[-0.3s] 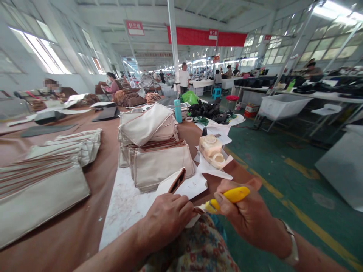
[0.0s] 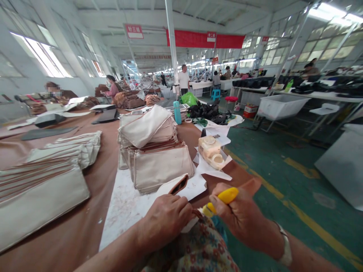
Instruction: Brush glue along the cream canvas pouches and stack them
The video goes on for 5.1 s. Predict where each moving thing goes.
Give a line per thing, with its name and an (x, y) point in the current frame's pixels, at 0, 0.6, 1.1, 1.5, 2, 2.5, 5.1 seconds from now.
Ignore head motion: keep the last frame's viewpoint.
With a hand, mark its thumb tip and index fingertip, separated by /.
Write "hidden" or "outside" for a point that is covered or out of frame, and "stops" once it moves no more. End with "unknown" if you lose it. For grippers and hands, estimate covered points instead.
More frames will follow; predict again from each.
yellow glue brush: (219, 202) (226, 152) (225, 154) (225, 162) (208, 171) (211, 174) hidden
cream canvas pouch: (177, 202) (149, 200) (149, 204) (151, 206) (169, 226) (167, 233) (29, 209)
left hand: (194, 212)/(185, 217) (147, 158)/(152, 168) (158, 167)/(155, 170) (160, 169)/(159, 177) (176, 192)/(178, 195) (176, 202)/(176, 205) (177, 151)/(176, 150)
right hand: (218, 196)/(218, 208) (224, 150)/(224, 154) (223, 154)/(223, 155) (226, 161)/(225, 160) (207, 163)/(207, 169) (209, 171)/(209, 175) unknown

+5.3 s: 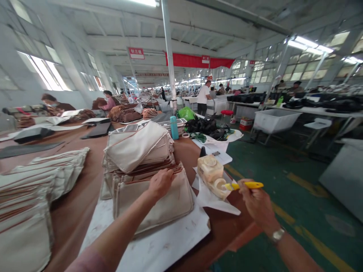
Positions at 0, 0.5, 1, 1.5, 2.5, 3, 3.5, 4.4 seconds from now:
yellow glue brush: (242, 186) (229, 193) (236, 206) (218, 221) outside (259, 256) (260, 242) (226, 221)
cream canvas pouch: (154, 200) (158, 216) (160, 235) (158, 249) outside outside (164, 271) outside
left hand: (175, 176)/(173, 179) (171, 197)/(174, 197) (174, 214)/(178, 216) (172, 233)/(177, 233) outside (131, 189)/(144, 218) (172, 212)/(166, 215) (194, 269)/outside
right hand: (240, 183)/(238, 185) (228, 193)/(225, 190) (238, 201)/(233, 201) (223, 215)/(219, 214) (253, 253)/(249, 259) unknown

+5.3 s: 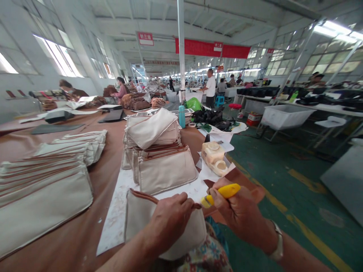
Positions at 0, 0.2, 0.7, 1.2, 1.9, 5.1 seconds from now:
yellow glue brush: (218, 196) (229, 189) (228, 169) (228, 161) (232, 168) (253, 184)
cream canvas pouch: (164, 225) (164, 224) (195, 219) (171, 213) (175, 213) (31, 225)
left hand: (191, 208)/(191, 211) (188, 210)/(189, 211) (198, 170)/(196, 188) (171, 181)/(167, 185) (186, 179)/(184, 186) (180, 164)/(177, 168)

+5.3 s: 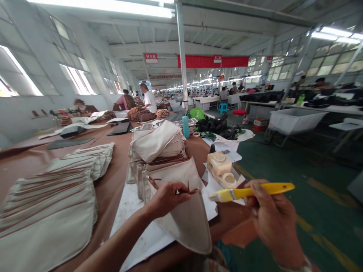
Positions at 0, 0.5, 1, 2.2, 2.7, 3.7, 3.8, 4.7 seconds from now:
yellow glue brush: (251, 192) (244, 201) (241, 201) (289, 242) (298, 254) (301, 241) (303, 236) (236, 204)
cream canvas pouch: (183, 215) (182, 234) (185, 244) (179, 243) outside (157, 268) (149, 260) (166, 216)
left hand: (189, 195)/(188, 196) (188, 217)/(186, 216) (195, 238)/(192, 237) (177, 252)/(175, 252) (165, 264)/(162, 267) (174, 217)/(171, 217) (173, 207)/(170, 208) (181, 210)/(180, 212)
right hand: (254, 185)/(248, 188) (238, 193)/(235, 198) (240, 192)/(241, 204) (286, 231)/(285, 237) (294, 242)/(289, 243) (301, 227)/(302, 240) (302, 222)/(304, 236) (238, 199)/(233, 201)

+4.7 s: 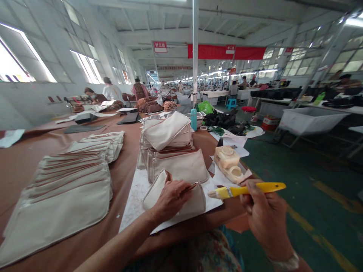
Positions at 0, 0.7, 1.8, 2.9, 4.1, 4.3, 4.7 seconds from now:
yellow glue brush: (247, 190) (227, 186) (228, 204) hidden hidden (282, 184) (244, 166)
cream canvas pouch: (176, 198) (183, 218) (163, 213) (71, 217) stops
left hand: (192, 193)/(190, 195) (196, 204)/(198, 208) (185, 218)/(184, 219) (183, 159)/(182, 155) (188, 167)/(184, 169) (190, 167)/(186, 169) (192, 158)/(187, 162)
right hand: (250, 185)/(243, 187) (227, 183)/(226, 187) (224, 203)/(225, 207) unknown

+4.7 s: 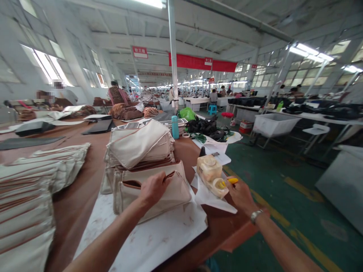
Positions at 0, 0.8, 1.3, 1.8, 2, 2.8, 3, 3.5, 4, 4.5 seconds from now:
yellow glue brush: (228, 182) (249, 199) (242, 224) (232, 236) (251, 238) (251, 239) (251, 239) (251, 239) (219, 212) (246, 221)
cream canvas pouch: (155, 195) (162, 234) (159, 262) outside outside hidden outside outside outside outside
left hand: (170, 178)/(164, 185) (172, 207)/(173, 211) (176, 228)/(180, 229) (180, 261)/(179, 258) (180, 263)/(176, 265) (138, 185)/(150, 223) (133, 203)/(131, 221) (168, 211)/(165, 220) (182, 248)/(184, 249) (183, 266)/(182, 271)
right hand: (227, 181)/(226, 183) (248, 197)/(243, 195) (234, 220)/(227, 215) (240, 232)/(233, 228) (246, 236)/(240, 232) unknown

